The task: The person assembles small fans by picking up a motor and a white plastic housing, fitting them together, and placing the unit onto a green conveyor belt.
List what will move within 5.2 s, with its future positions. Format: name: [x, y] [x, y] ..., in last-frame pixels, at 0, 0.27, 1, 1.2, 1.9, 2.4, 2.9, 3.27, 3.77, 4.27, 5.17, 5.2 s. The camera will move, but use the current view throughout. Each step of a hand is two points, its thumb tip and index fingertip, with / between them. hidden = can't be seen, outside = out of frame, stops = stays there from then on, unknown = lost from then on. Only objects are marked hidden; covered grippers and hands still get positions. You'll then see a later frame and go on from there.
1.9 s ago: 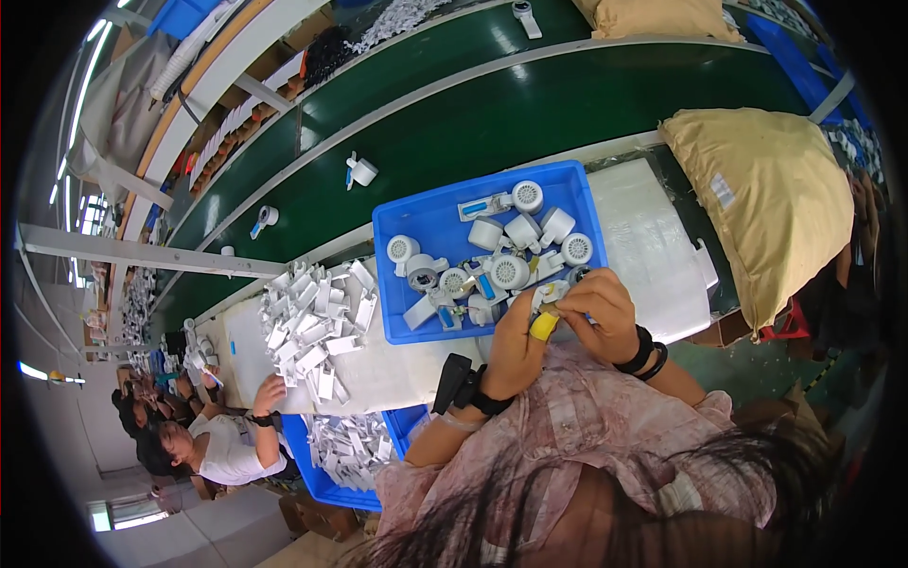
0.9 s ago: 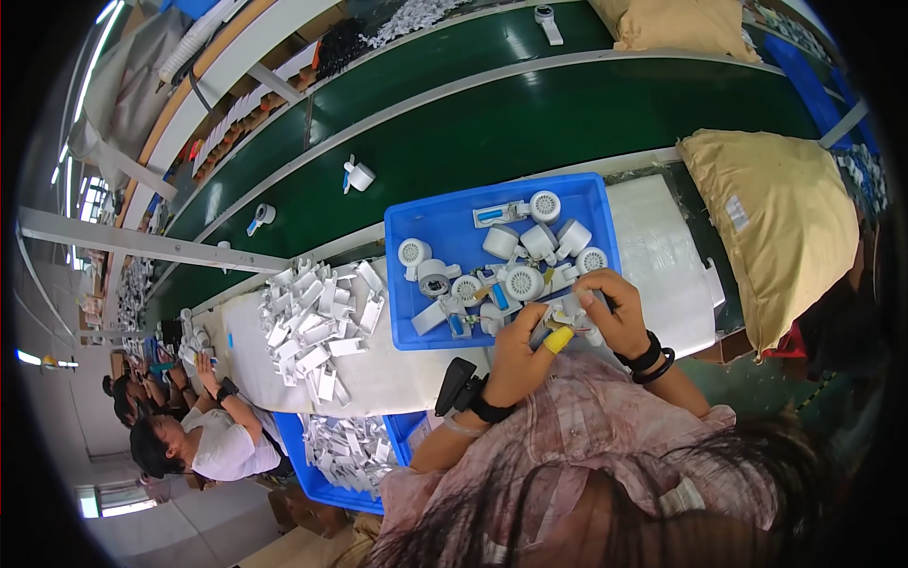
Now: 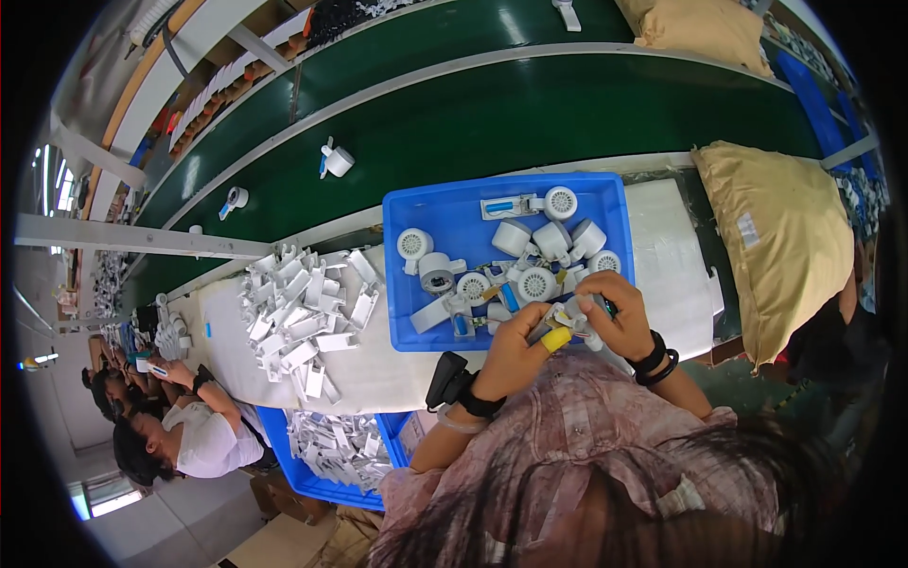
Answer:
white mini fan with open handle and blue battery: [573, 315] [572, 297] [569, 149] [558, 117] [524, 110] stops
white mini fan with closed handle: [455, 300] [455, 300] [455, 300] [460, 297] [455, 271] [579, 264] [603, 289] [600, 300] [598, 305] [598, 306] [608, 286] [607, 278]
left hand: [565, 335]/[561, 313] [552, 328]/[552, 310] [437, 319]/[431, 299] [445, 323]/[437, 303] [455, 310]/[443, 296] [567, 323]/[551, 275] [552, 333]/[540, 299] [544, 334]/[544, 308] [549, 332]/[551, 310] [548, 335]/[551, 310] [558, 327]/[552, 298] [563, 329]/[558, 300]
right hand: [586, 303]/[584, 293] [576, 299]/[578, 282] [592, 130]/[580, 132] [576, 109]/[568, 113] [608, 214]/[593, 214] [565, 280]/[556, 260] [583, 297]/[580, 272] [581, 312]/[573, 281] [582, 315]/[571, 283] [581, 316]/[570, 283] [580, 302]/[571, 271] [581, 300]/[571, 269]

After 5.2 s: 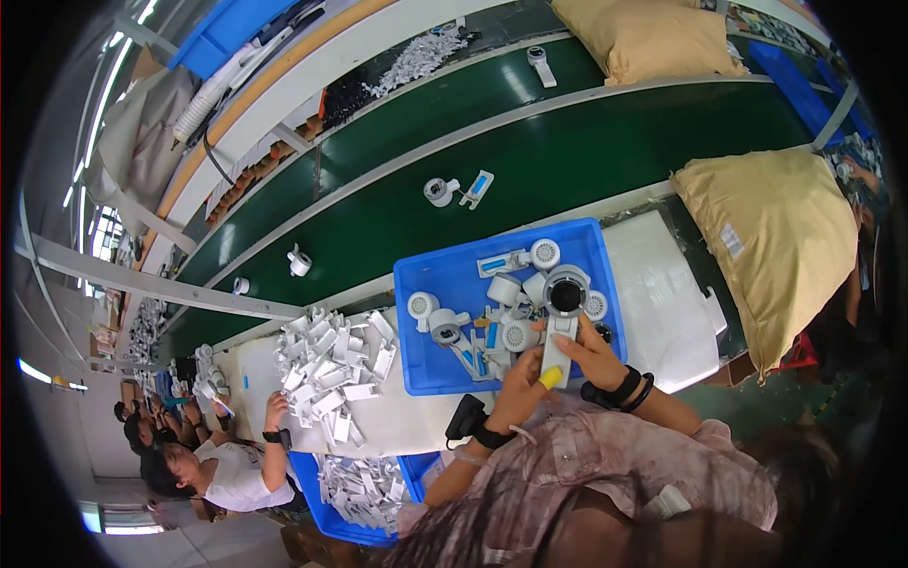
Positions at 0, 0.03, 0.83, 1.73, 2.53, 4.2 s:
white mini fan with closed handle: [563, 317] [563, 306] [508, 136] [440, 237] stops
white mini fan with open handle and blue battery: [445, 328] [445, 328] hidden [445, 325] [448, 325] [522, 353]
left hand: [545, 363]/[539, 338] [550, 364]/[545, 338] [509, 195]/[513, 194] [438, 337]/[430, 317] [468, 339]/[431, 310] [524, 352]/[535, 338]
right hand: [557, 336]/[549, 311] [558, 335]/[550, 309] [576, 310]/[566, 302] [565, 339]/[556, 338] [551, 350]/[537, 352] [575, 358]/[567, 349]

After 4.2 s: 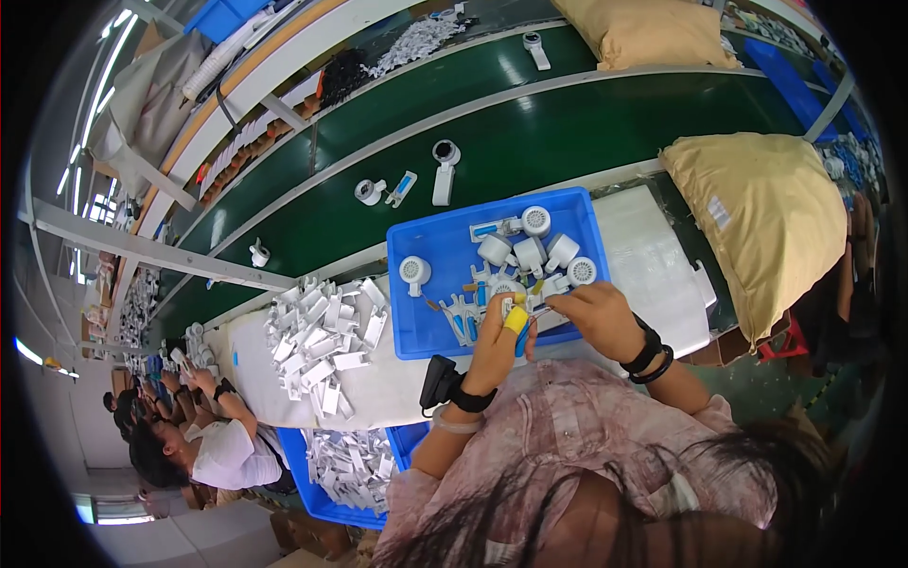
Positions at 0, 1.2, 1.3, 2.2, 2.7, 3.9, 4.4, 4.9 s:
white mini fan with open handle and blue battery: [514, 308] [545, 315] [545, 316] [546, 316] [548, 317] [557, 321] [554, 317] [562, 298]
left hand: [516, 309]/[527, 297] [546, 336]/[543, 307] [548, 337]/[544, 308] [545, 331]/[547, 305] [548, 336]/[546, 310] [555, 333]/[553, 309] [540, 329]/[546, 311] [544, 327]/[539, 313]
right hand: [566, 317]/[558, 307] [564, 326]/[566, 320] [564, 326]/[566, 321] [562, 325]/[563, 317] [562, 327]/[563, 318] [570, 332]/[565, 322] [575, 315]/[569, 298] [564, 305]/[572, 277]

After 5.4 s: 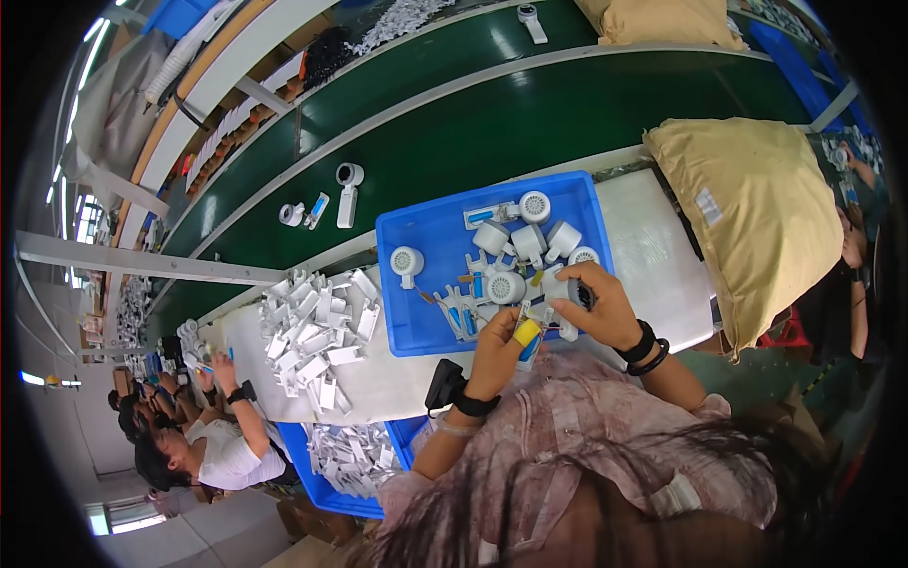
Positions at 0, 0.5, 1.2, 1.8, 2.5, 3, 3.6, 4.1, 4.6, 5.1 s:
white mini fan with open handle and blue battery: [552, 295] [546, 288] [551, 294] [552, 292] [552, 289] [554, 290] [555, 291] [555, 291] [552, 292] [552, 228]
left hand: [531, 323]/[532, 314] [528, 325]/[532, 314] [532, 329]/[533, 319] [531, 327]/[535, 312] [532, 326]/[537, 313] [532, 328]/[538, 316] [531, 326]/[536, 318] [531, 325]/[536, 316] [530, 324]/[535, 315] [455, 313]/[452, 299]

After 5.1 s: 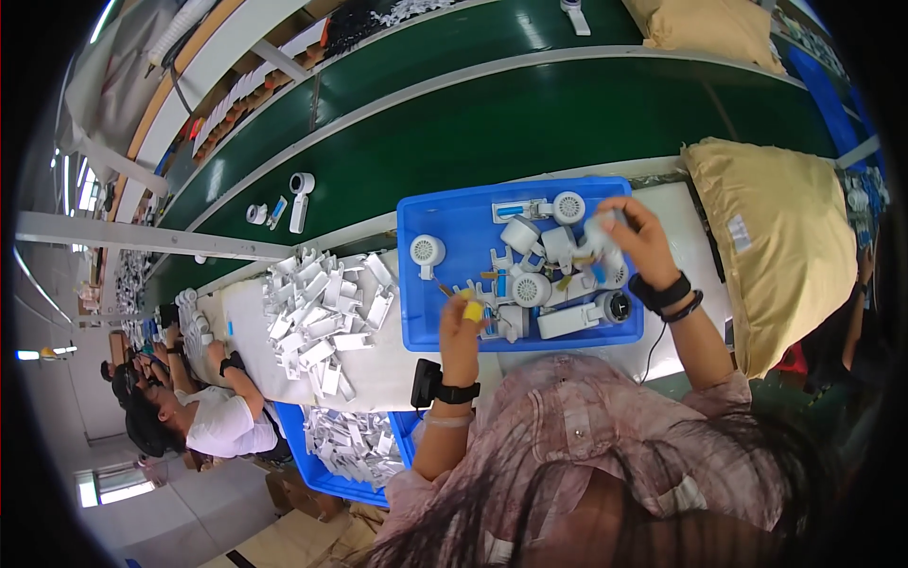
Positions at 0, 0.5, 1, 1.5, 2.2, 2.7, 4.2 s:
white mini fan with open handle and blue battery: [603, 241] [576, 128] [525, 124] stops
white mini fan with open handle and ribbon cable: [426, 251] [426, 251] [467, 262] [539, 337] [578, 351] [575, 352] [556, 324]
left hand: [479, 313]/[477, 296] [445, 293]/[445, 285] [467, 296]/[469, 282] [531, 330]/[538, 309] [559, 346]/[549, 285] [554, 355]/[548, 303] [549, 343]/[545, 304]
right hand: [607, 225]/[602, 213] [609, 134]/[602, 131] [538, 272]/[521, 256] [543, 339]/[528, 309] [584, 321]/[582, 318] [585, 325]/[573, 331] [578, 336]/[579, 332]

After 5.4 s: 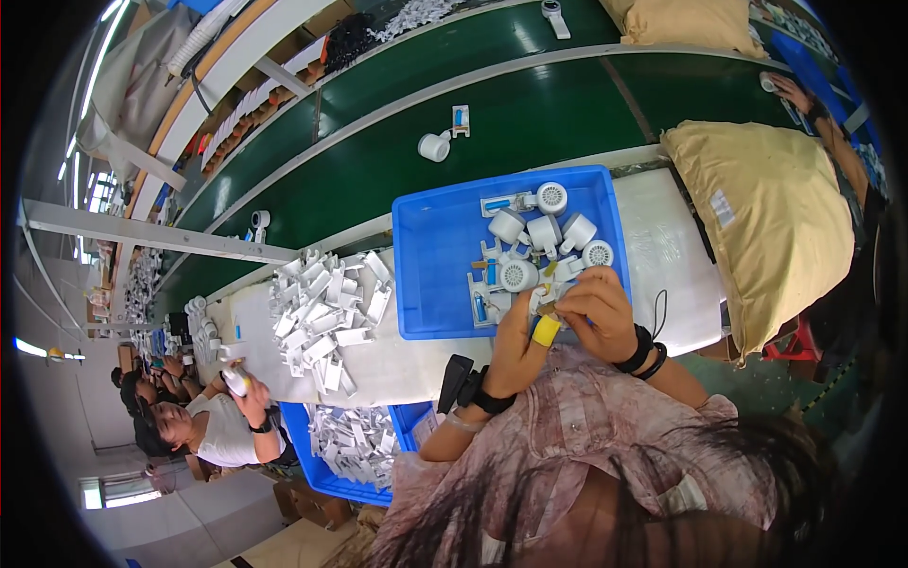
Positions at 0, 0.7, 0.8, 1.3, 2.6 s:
left hand: [549, 322]/[548, 291] [553, 318]/[554, 297] [553, 318]/[555, 300] [561, 323]/[551, 298] [546, 325]/[544, 309]
right hand: [565, 312]/[565, 306] [568, 314]/[567, 313] [569, 316]/[571, 307] [572, 298]/[567, 281] [563, 301]/[571, 278]

